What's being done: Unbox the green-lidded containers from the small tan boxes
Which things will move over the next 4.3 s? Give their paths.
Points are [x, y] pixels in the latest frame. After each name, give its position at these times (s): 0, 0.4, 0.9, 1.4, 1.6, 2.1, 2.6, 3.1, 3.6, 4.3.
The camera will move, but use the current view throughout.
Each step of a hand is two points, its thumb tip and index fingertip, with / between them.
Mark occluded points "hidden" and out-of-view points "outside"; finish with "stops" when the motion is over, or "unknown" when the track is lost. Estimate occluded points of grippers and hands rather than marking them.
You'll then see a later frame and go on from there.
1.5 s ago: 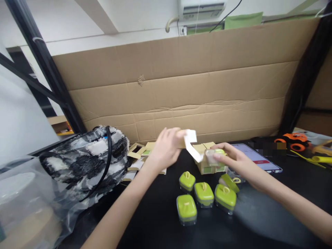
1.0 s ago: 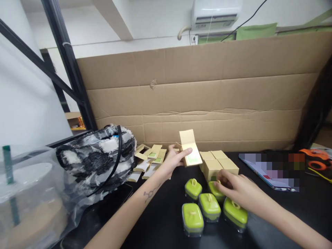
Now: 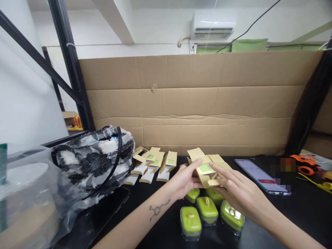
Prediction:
small tan box: [204, 172] [191, 159] [178, 168] [186, 157] [176, 159] [171, 159] [169, 155] stops
small tan box: [212, 174] [212, 174] [212, 174] [212, 174] [209, 173] [210, 174] [211, 166] [211, 169] [199, 166] [206, 164]
left hand: [204, 159]/[204, 163] [195, 153]/[176, 146] [183, 168]/[181, 167] [185, 166]/[186, 158] [178, 166]/[177, 160] [178, 164]/[173, 164] [200, 170]/[197, 151] [204, 177]/[210, 154] [199, 178]/[200, 158] [206, 171]/[215, 171]
right hand: [219, 181]/[215, 185] [217, 191]/[211, 185] [223, 187]/[218, 188] [214, 169]/[209, 166] [212, 178]/[206, 167] [215, 178]/[206, 169] [218, 172]/[210, 155] [218, 172]/[214, 160] [215, 177]/[207, 171] [213, 163]/[206, 168]

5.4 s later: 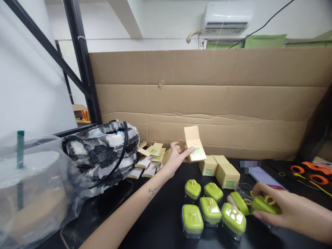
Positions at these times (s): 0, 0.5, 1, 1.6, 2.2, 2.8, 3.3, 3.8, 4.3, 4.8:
small tan box: [195, 149] [199, 152] [189, 149] [179, 149] [167, 159] [167, 149] stops
small tan box: [209, 166] [209, 166] [209, 166] [209, 166] [209, 166] [208, 166] [199, 165] [189, 160] [193, 156] [192, 152]
left hand: [193, 147]/[182, 144] [195, 146]/[193, 147] [187, 146]/[194, 147] unknown

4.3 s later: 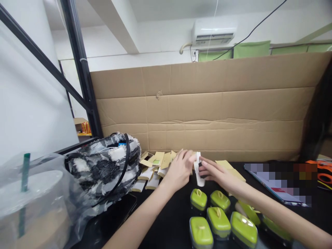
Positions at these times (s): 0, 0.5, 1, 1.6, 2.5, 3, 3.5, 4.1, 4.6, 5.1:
small tan box: [196, 165] [194, 161] [181, 149] [191, 158] [185, 160] [163, 157] [167, 152] stops
small tan box: [236, 175] [236, 175] [236, 175] [236, 175] [236, 175] [236, 175] [234, 183] [236, 183] [226, 180] [215, 177]
green-lidded container: hidden hidden [209, 161] [212, 188] stops
left hand: [187, 167]/[197, 161] [200, 172]/[203, 169] [175, 156]/[181, 146] [193, 155]/[194, 155] [182, 144]/[170, 142] [156, 127]/[153, 129] [179, 142]/[173, 137] [204, 168]/[201, 162] [214, 190]/[223, 164] [209, 186]/[213, 168]
right hand: [202, 162]/[195, 160] [202, 164]/[202, 168] [204, 163]/[206, 159] [205, 172]/[200, 160] [196, 163]/[188, 165] [164, 164]/[162, 158] [232, 176]/[224, 168] [242, 186]/[236, 179] [229, 184]/[222, 169] [234, 187]/[230, 184]

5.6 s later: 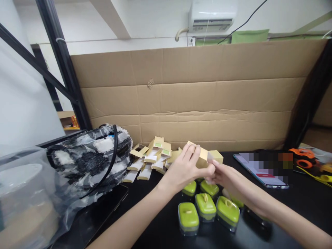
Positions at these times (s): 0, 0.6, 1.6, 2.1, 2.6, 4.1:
small tan box: [200, 157] [196, 144] [198, 159] [198, 158] [173, 139] [146, 143]
small tan box: [216, 156] [216, 156] [216, 156] [216, 156] hidden [202, 158]
green-lidded container: [211, 160] [220, 161] hidden hidden [221, 179] [221, 179]
left hand: [200, 164]/[211, 164] [188, 154]/[206, 151] [201, 157]/[205, 158] [192, 149]/[200, 154] [165, 127]/[162, 131] [200, 173]/[197, 150]
right hand: [210, 160]/[203, 170] [221, 154]/[213, 155] [212, 175]/[202, 171] [220, 183]/[210, 185] [188, 148]/[182, 149] [206, 162]/[202, 148]

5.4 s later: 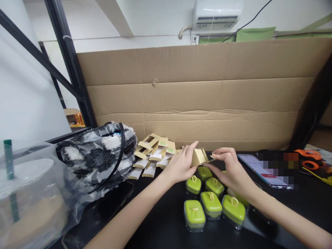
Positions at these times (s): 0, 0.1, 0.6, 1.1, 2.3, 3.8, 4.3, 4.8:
small tan box: [200, 157] [196, 157] [198, 154] [201, 149] [195, 154] [141, 139] stops
green lid with loop: [194, 212] [194, 212] [194, 212] [194, 212] [194, 212] [194, 212] [194, 212] [182, 200]
clear container base: [195, 228] [195, 228] [195, 228] [195, 228] [195, 228] hidden [194, 227] [182, 215]
left hand: [193, 166]/[198, 144] [192, 165]/[198, 147] [189, 159]/[197, 150] [202, 162]/[208, 163] [194, 151]/[197, 151] unknown
right hand: [210, 162]/[210, 159] [209, 167]/[213, 168] [205, 164]/[199, 155] [209, 156]/[205, 159] [209, 167]/[200, 158] [142, 137]/[138, 130] [196, 204]/[187, 196] [174, 214]/[181, 193]

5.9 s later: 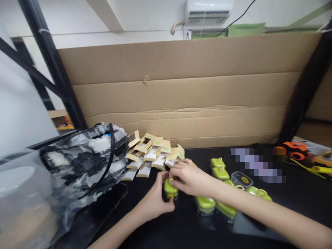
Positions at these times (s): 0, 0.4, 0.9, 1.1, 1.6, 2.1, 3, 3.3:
green lid with loop: [171, 186] [170, 186] [188, 156] [197, 151] [200, 160] stops
clear container base: [172, 197] [171, 195] [164, 182] [166, 180] hidden hidden hidden hidden
green lid with loop: [186, 181] [186, 181] [186, 181] [186, 181] [185, 178] [180, 178] [205, 165] [205, 167]
clear container base: [186, 190] [186, 190] [186, 190] [186, 190] [185, 188] [179, 186] [170, 177] [171, 175]
left hand: [172, 201]/[171, 175] [175, 198]/[169, 176] [170, 190]/[164, 171] [173, 185]/[168, 168] [184, 188]/[186, 166] [186, 194]/[180, 172] [172, 187]/[173, 170] [175, 185]/[176, 169]
right hand: [171, 181]/[172, 183] [171, 182]/[170, 184] [189, 148]/[189, 151] [196, 147]/[197, 147] [193, 167]/[185, 163] [178, 176]/[179, 177] [203, 159]/[204, 161] [203, 162]/[204, 163]

